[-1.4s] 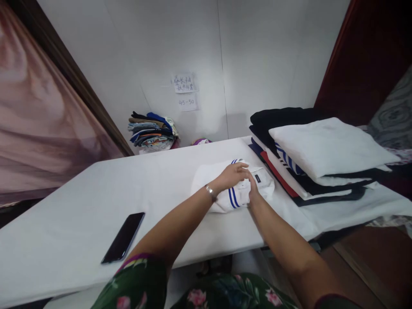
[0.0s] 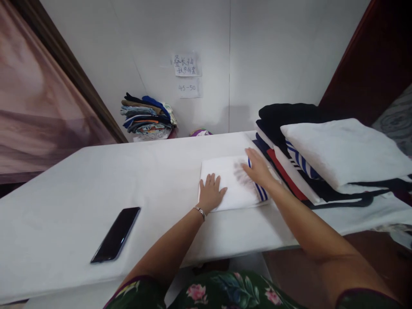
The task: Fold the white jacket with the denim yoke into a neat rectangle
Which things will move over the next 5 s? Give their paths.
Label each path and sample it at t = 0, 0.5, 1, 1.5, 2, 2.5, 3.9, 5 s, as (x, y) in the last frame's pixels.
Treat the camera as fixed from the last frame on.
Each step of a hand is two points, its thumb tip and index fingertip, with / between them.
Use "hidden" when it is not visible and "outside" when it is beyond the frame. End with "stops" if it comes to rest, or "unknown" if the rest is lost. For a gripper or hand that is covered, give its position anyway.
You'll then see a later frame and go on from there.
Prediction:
white jacket with blue stripes: (236, 182) (236, 183) (234, 181) (207, 188) (206, 190) (210, 189) (211, 188) (214, 191)
left hand: (225, 188)/(220, 177) (225, 189)/(221, 179) (208, 178)/(203, 176) (178, 185)/(174, 184) (172, 225)/(170, 201) (176, 222)/(176, 202) (184, 170)/(181, 166) (189, 165)/(187, 164)
right hand: (242, 165)/(243, 151) (234, 173)/(236, 168) (255, 177)/(259, 172) (228, 186)/(230, 178) (234, 207)/(220, 199) (246, 202)/(230, 197) (218, 179)/(221, 172) (229, 162)/(230, 161)

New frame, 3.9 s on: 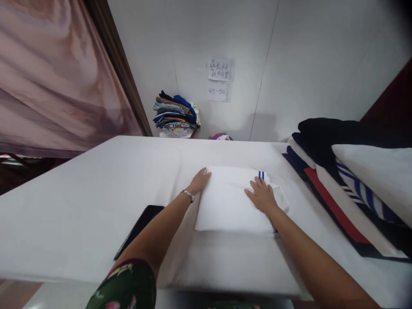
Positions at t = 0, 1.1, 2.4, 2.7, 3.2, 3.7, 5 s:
left hand: (212, 174)/(208, 169) (215, 169)/(213, 167) (236, 192)/(234, 182) (236, 193)/(234, 182) (236, 192)/(234, 182) (231, 186)/(227, 179) (201, 226)/(205, 210)
right hand: (247, 190)/(250, 183) (259, 174)/(259, 173) (267, 175)/(267, 173) (270, 176)/(269, 174) (252, 189)/(250, 179) (250, 198)/(249, 188) (279, 231)/(268, 215)

